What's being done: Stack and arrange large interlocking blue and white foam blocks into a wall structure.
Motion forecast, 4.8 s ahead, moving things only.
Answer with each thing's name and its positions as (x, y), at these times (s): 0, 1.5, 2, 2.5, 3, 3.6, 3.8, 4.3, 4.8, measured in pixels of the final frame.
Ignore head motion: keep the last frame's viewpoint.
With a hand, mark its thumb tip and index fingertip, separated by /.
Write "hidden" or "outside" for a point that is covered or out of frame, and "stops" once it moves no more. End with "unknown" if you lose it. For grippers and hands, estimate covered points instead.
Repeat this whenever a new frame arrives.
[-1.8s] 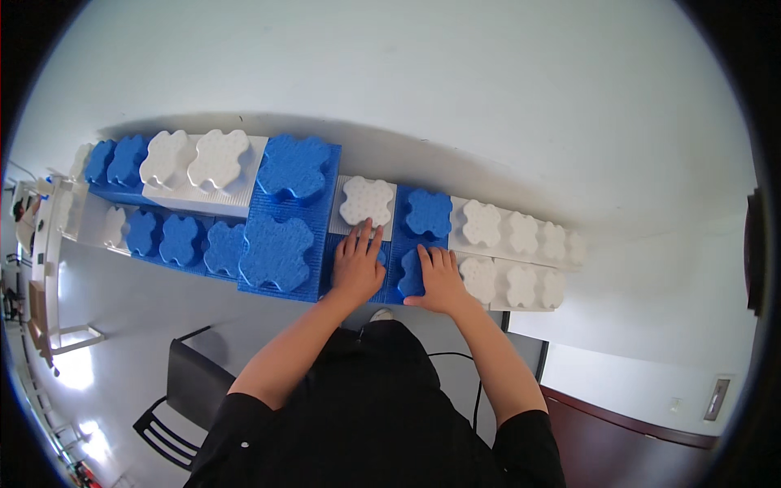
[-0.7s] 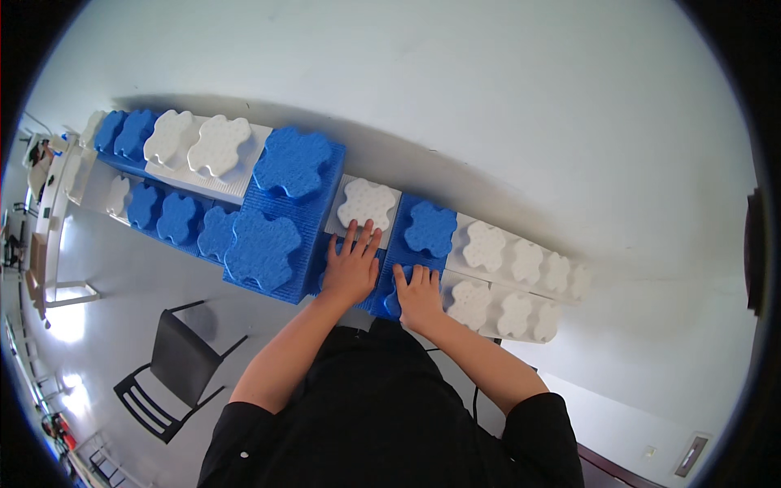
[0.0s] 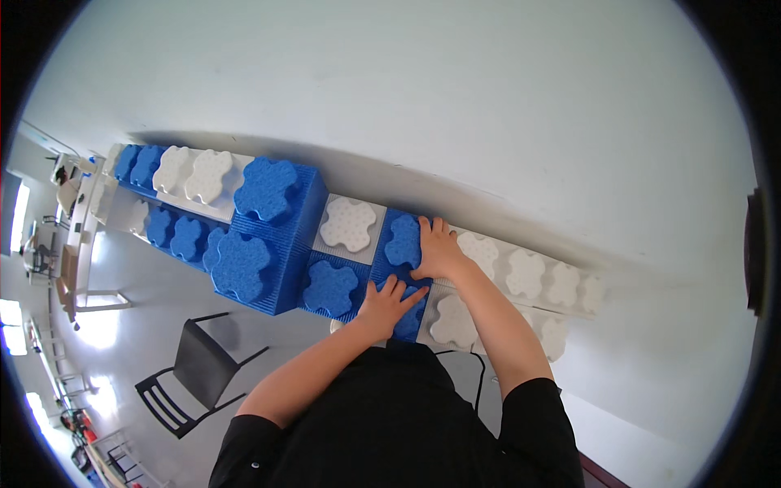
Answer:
blue two-stud foam block: (400, 274) (400, 277) (402, 274) (410, 271) (411, 302) (397, 317) (424, 309) (397, 275) (471, 349)
left hand: (387, 325)/(422, 285) (384, 326)/(415, 286) (384, 322)/(416, 280) (364, 340)/(409, 288) (331, 351)/(319, 281) (366, 394)/(352, 289) (376, 370)/(376, 291) (357, 304)/(345, 269) (393, 385)/(398, 353)
right hand: (414, 278)/(424, 218) (407, 278)/(422, 220) (411, 271)/(425, 211) (436, 272)/(467, 206) (445, 341)/(466, 283) (348, 377)/(396, 344) (326, 389)/(342, 345) (451, 366)/(462, 340) (482, 365)/(488, 326)

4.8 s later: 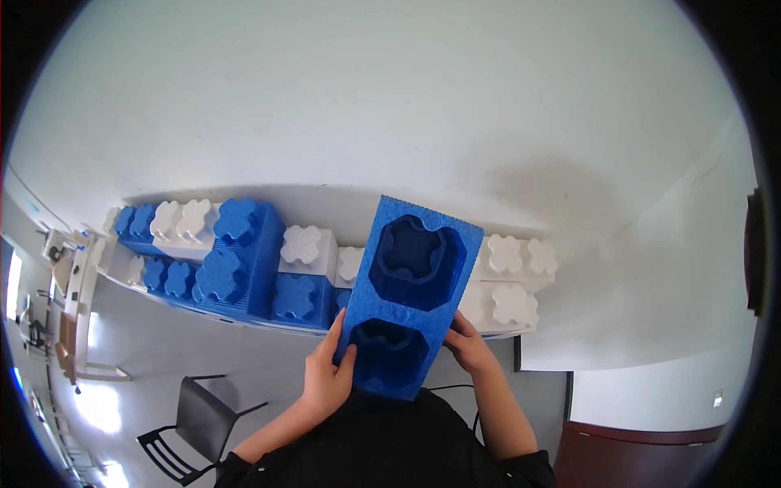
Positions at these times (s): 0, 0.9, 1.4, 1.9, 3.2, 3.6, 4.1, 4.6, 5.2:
blue two-stud foam block: (406, 299) (370, 273) (343, 269) (330, 263) (352, 267) (352, 269) (353, 273) stops
left hand: (349, 346)/(341, 308) (318, 327)/(320, 301) (266, 278)/(258, 251) (268, 280)/(261, 255) (272, 288)/(261, 262) (272, 289)/(260, 263) (270, 297)/(259, 268) (261, 287)/(252, 259) (429, 318)/(437, 282)
right hand: (437, 328)/(437, 299) (426, 378)/(444, 284) (382, 336)/(406, 267) (335, 326)/(333, 275) (346, 314)/(351, 276) (351, 276)/(364, 241) (352, 282)/(364, 251) (405, 318)/(417, 291) (499, 408)/(505, 396)

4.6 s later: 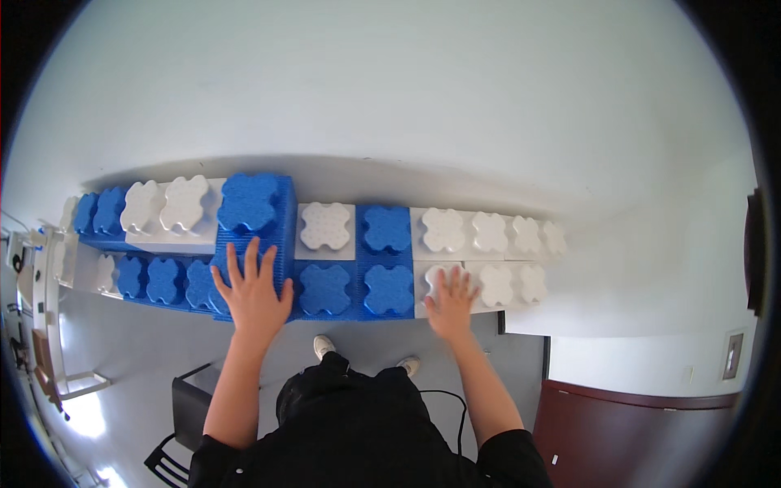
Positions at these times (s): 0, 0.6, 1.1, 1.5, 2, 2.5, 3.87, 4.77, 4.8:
left hand: (285, 284)/(271, 250) (459, 298)/(468, 264) (467, 307)/(466, 279) (506, 281)/(491, 249) (510, 273)/(476, 248) (506, 271)/(478, 246) unknown
right hand: (431, 298)/(443, 270) (511, 376)/(514, 364) (525, 376)/(526, 370) (550, 324)/(553, 314) (506, 255)/(497, 214) (508, 251)/(492, 217) (508, 255)/(492, 217) (540, 258)/(525, 225) (541, 258)/(525, 225)

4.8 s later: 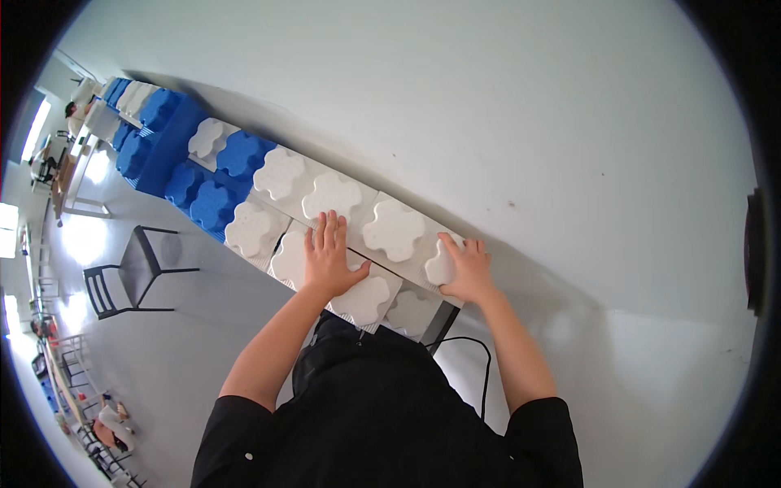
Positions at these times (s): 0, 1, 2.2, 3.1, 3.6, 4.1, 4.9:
right hand: (446, 290)/(441, 234) (442, 289)/(446, 236) (396, 256)/(397, 198) (405, 258)/(413, 191) (372, 261)/(392, 194) (376, 237)/(391, 200) (367, 216)/(395, 197)

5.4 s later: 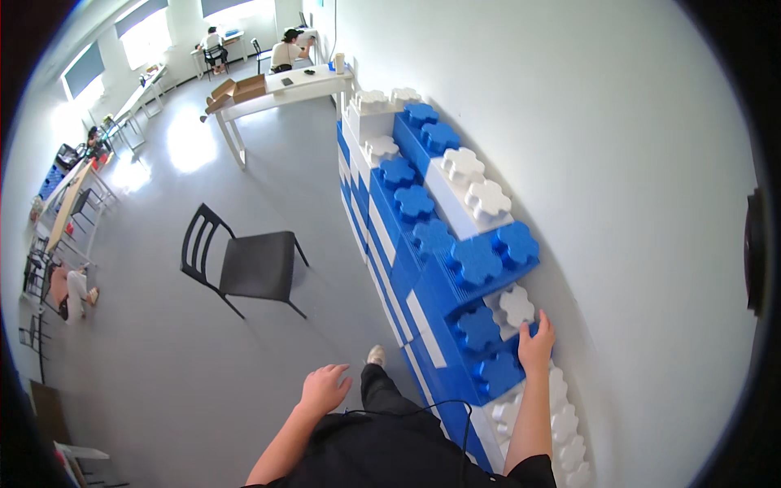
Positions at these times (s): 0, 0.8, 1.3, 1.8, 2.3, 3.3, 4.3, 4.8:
left hand: (348, 381)/(343, 368) (254, 265)/(251, 262) (313, 131)/(315, 128) (400, 108)/(408, 105) (401, 114)/(411, 112) (397, 120)/(409, 113) stops
right hand: (523, 327)/(541, 311) (447, 172)/(461, 159) (420, 142)/(446, 126) (408, 145)/(439, 125) (410, 146)/(436, 127) (429, 173)/(452, 150) (411, 145)/(437, 127) (410, 142)/(436, 126)

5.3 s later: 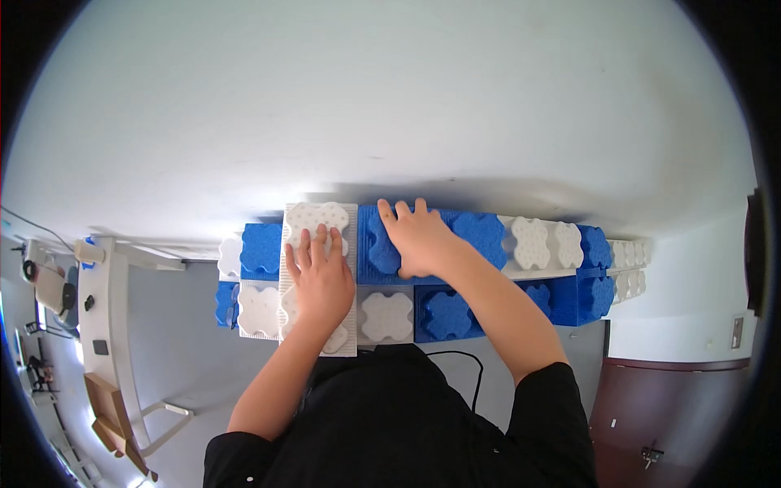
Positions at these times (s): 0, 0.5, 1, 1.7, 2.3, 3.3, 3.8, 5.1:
blue two-stud foam block: (431, 244) (432, 233) (481, 203) (603, 382) (606, 397) (621, 284) (620, 288) (601, 293)
left hand: (339, 264)/(333, 231) (340, 264)/(334, 230) (346, 267)/(334, 232) (444, 341)/(462, 305) (421, 327)/(446, 291) (451, 337)/(457, 313) (619, 271)/(615, 255) (604, 280)/(597, 273)
right hand: (409, 271)/(386, 203) (413, 254)/(387, 186) (532, 261)/(539, 121) (629, 395)/(654, 398) (627, 396)/(643, 400) (613, 306)/(613, 268) (630, 273)/(630, 249) (611, 277)/(610, 271)

